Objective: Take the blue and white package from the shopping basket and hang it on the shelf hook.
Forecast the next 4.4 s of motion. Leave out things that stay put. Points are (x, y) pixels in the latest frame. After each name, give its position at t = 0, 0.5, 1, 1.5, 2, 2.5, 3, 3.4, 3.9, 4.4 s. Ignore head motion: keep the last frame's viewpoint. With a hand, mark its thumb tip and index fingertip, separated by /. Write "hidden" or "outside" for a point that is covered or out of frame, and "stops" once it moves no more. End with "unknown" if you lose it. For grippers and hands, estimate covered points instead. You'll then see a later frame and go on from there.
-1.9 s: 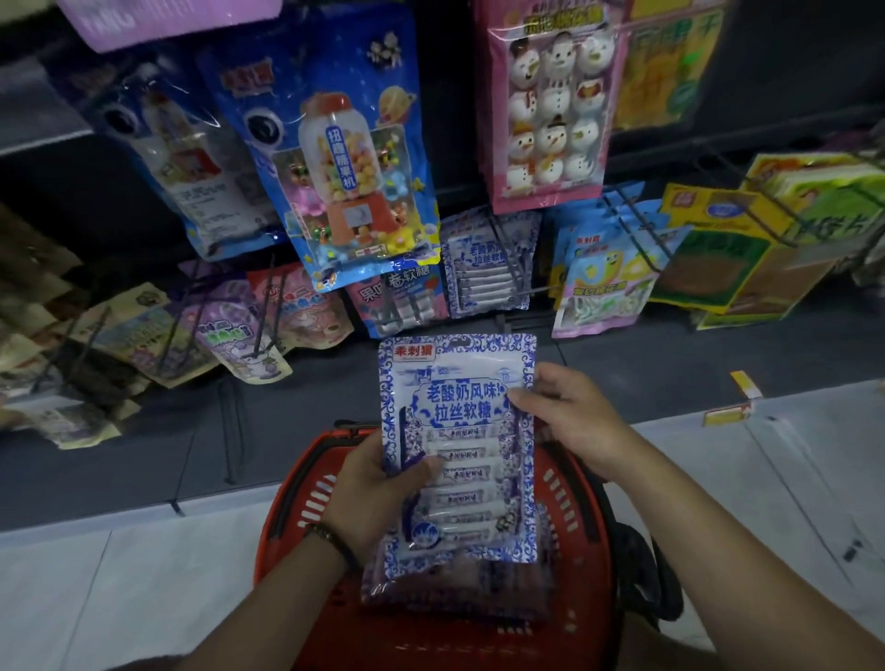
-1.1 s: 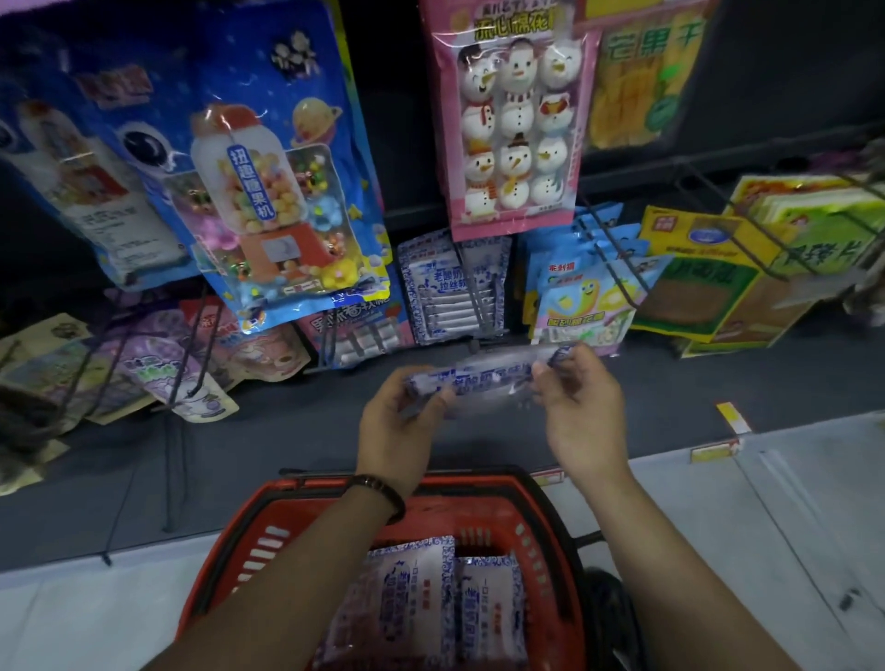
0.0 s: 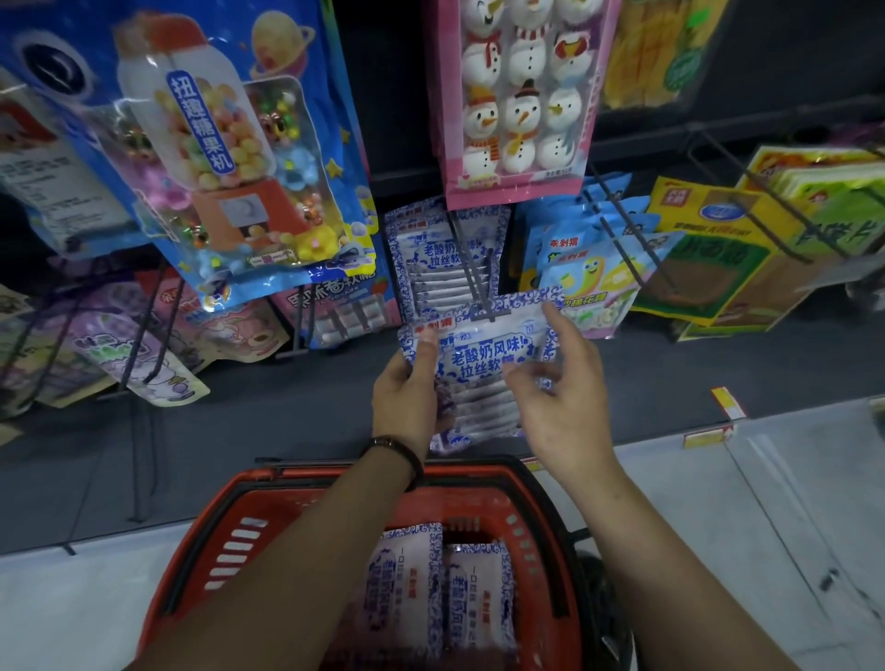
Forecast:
blue and white candy package: (480, 374) (481, 379) (463, 329) (457, 304) (456, 294) stops
blue and white candy package: (391, 595) (391, 595) (391, 595) (391, 595) (391, 595) (390, 590) (385, 556) (402, 528) (417, 471) (398, 465)
left hand: (431, 333)/(441, 365) (432, 327)/(444, 360) (421, 280)/(413, 312) (406, 251)/(418, 293) (371, 509)/(372, 514) (329, 609)/(331, 590) (298, 623)/(312, 538) (300, 551)/(321, 506) (313, 486)/(277, 457) (323, 491)/(335, 472)
right hand: (508, 362)/(546, 302) (502, 370)/(532, 309) (468, 364)/(491, 317) (439, 404)/(453, 371) (415, 512)/(429, 512) (402, 608)/(418, 599) (373, 580)/(375, 575) (361, 511)/(389, 502) (411, 467)/(409, 441) (339, 483)/(338, 469)

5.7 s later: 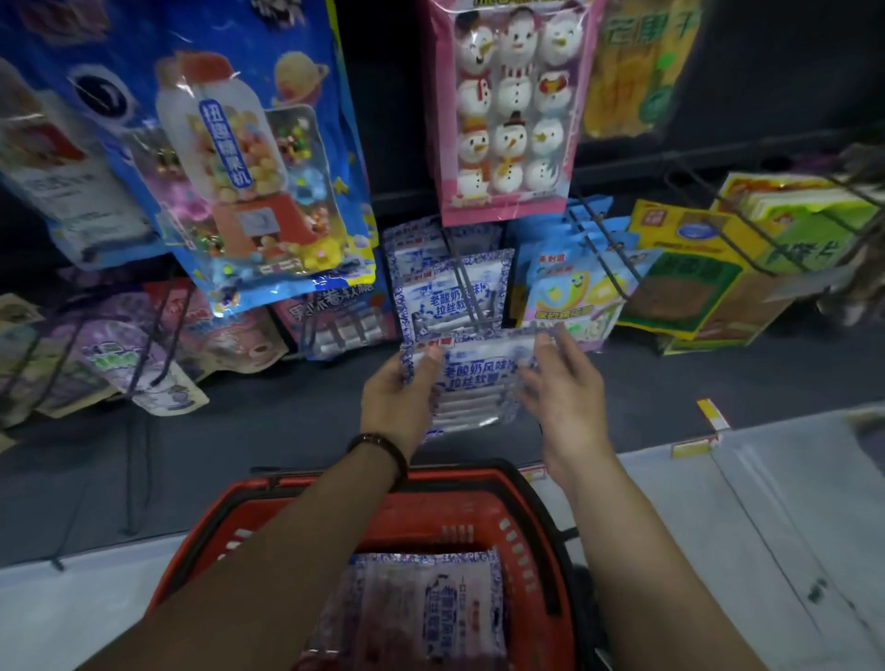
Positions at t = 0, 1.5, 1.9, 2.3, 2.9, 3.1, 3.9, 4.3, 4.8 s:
blue and white candy package: (470, 380) (456, 326) stops
blue and white candy package: (426, 609) (426, 609) (426, 609) (426, 609) (421, 616) (402, 610) (385, 501) (381, 478) (378, 470)
left hand: (438, 353)/(444, 377) (413, 286)/(398, 307) (401, 337)/(391, 341) (338, 585)/(342, 587) (354, 589)/(349, 583) (354, 589)/(354, 567) (320, 490)/(327, 464) (382, 518)/(336, 451) (316, 455)/(318, 424)
right hand: (539, 338)/(552, 324) (446, 386)/(458, 349) (431, 435)/(441, 418) (416, 558)/(435, 561) (445, 626)/(469, 600) (419, 611)/(439, 587) (404, 466)/(397, 456) (376, 452)/(373, 446) (402, 416)/(423, 387)

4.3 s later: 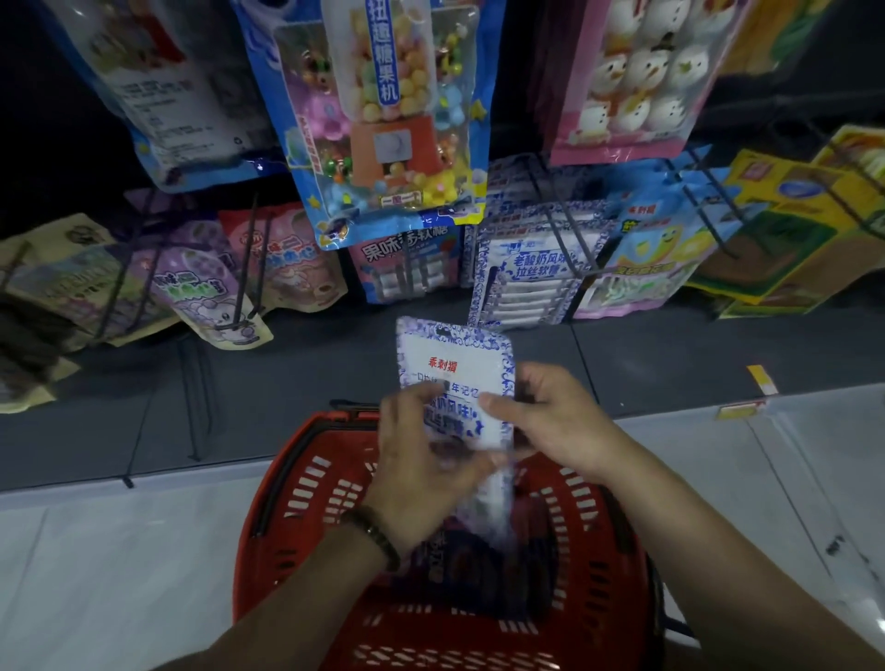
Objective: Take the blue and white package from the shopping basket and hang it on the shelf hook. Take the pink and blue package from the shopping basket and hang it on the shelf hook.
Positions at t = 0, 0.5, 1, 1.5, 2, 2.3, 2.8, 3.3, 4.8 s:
blue and white candy package: (456, 422) (454, 414) (517, 331) (548, 335) (560, 332) (552, 322) (547, 286) (534, 274) (534, 274)
pink and blue candy package: (442, 570) (442, 570) (442, 570) (442, 570) (442, 570) (442, 570) (442, 570) (442, 570) (415, 513)
left hand: (502, 459)/(442, 394) (423, 397)/(423, 366) (498, 335)/(473, 357) (525, 318)/(527, 335) (537, 290)/(537, 316) (530, 278)/(519, 311) (519, 240)/(503, 268) (502, 294)/(489, 301) (402, 512)/(399, 471)
right hand: (481, 397)/(477, 391) (504, 364)/(521, 337) (590, 312)/(613, 333) (601, 324)/(652, 269) (579, 328)/(639, 265) (568, 343)/(597, 283) (544, 342)/(561, 294) (533, 375)/(537, 350) (449, 511)/(436, 498)

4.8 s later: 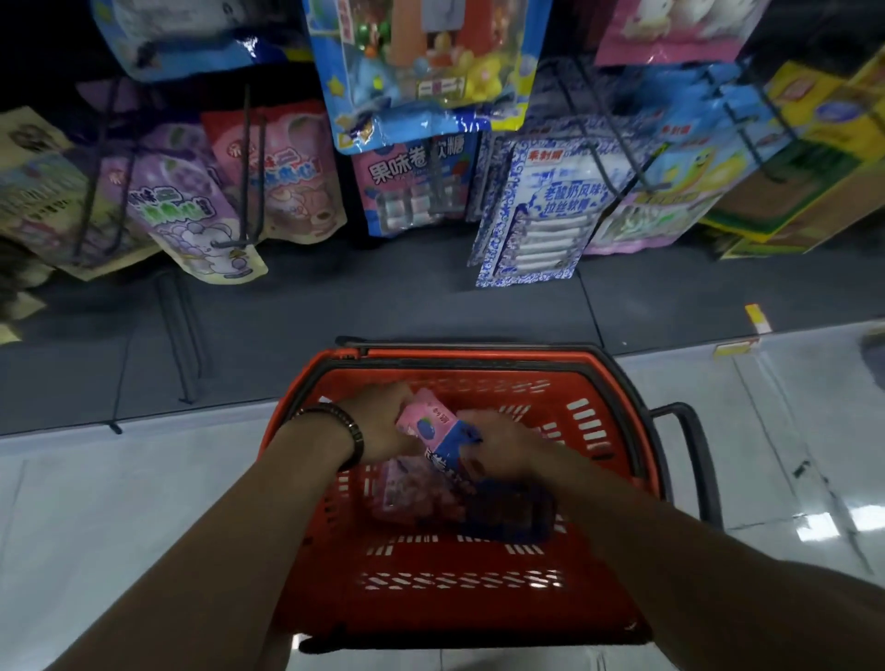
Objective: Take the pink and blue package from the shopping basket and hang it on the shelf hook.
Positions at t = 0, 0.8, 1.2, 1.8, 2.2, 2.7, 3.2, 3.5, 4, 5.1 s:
pink and blue candy package: (431, 450) (466, 372) (465, 366) (450, 302) (444, 261) (431, 278) (437, 256) (430, 214) (422, 199) (426, 201)
left hand: (425, 447)/(416, 409) (419, 337)/(376, 311) (491, 359)/(475, 318) (404, 292)/(416, 276) (383, 274)/(392, 253) (384, 237)/(385, 241) (397, 199)/(388, 217) (388, 171)/(385, 187) (387, 165)/(352, 188) (443, 476)/(436, 460)
right hand: (465, 447)/(450, 436) (514, 327)/(502, 319) (487, 324)/(475, 332) (526, 261)/(545, 289) (518, 238)/(513, 246) (490, 246)/(500, 266) (494, 213)/(508, 233) (460, 210)/(490, 210) (432, 230)/(449, 193) (466, 505)/(478, 486)

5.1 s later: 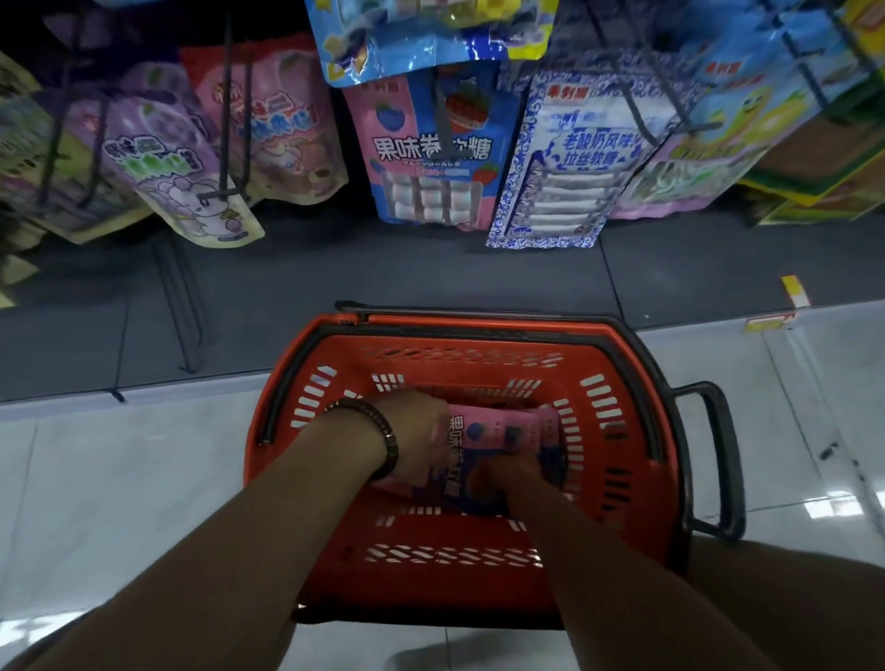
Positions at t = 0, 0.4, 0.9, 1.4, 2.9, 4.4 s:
pink and blue candy package: (449, 454) (449, 434) (481, 383) (498, 317) (446, 243) (442, 171)
left hand: (450, 453)/(443, 435) (431, 449)/(434, 383) (448, 330)/(449, 335) (536, 383)/(455, 312) (368, 210)/(391, 207) (366, 154)/(351, 178)
right hand: (475, 479)/(487, 460) (480, 420)/(470, 420) (539, 357)/(538, 338) (521, 302)/(524, 283) (526, 191)/(526, 188) (521, 174)/(524, 186)

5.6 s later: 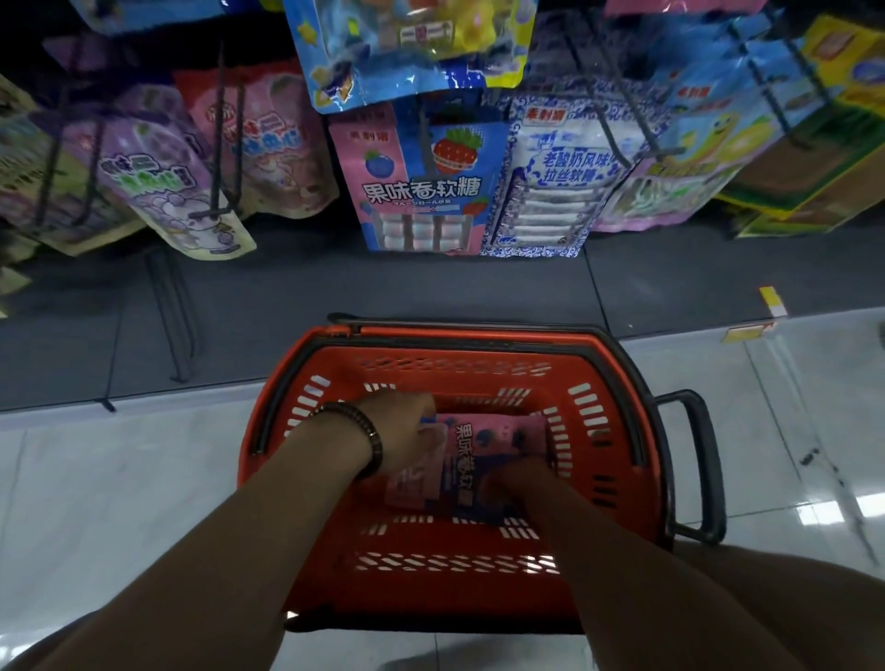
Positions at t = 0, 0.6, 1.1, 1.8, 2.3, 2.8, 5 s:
pink and blue candy package: (456, 463) (472, 419) (464, 362) (471, 346) (440, 278) (425, 260) (428, 196)
pink and blue candy package: (488, 493) (488, 493) (488, 493) (488, 493) (488, 493) (488, 493) (470, 462)
left hand: (444, 427)/(430, 420) (443, 390)/(449, 376) (432, 303)/(399, 281) (427, 309)/(437, 303) (380, 247)/(379, 228) (362, 249)/(375, 247) (469, 452)/(454, 446)
right hand: (483, 502)/(494, 489) (494, 382)/(499, 387) (520, 302)/(528, 300) (532, 257)/(539, 257) (513, 236)/(508, 243) (493, 219)/(477, 220) (496, 505)/(508, 487)

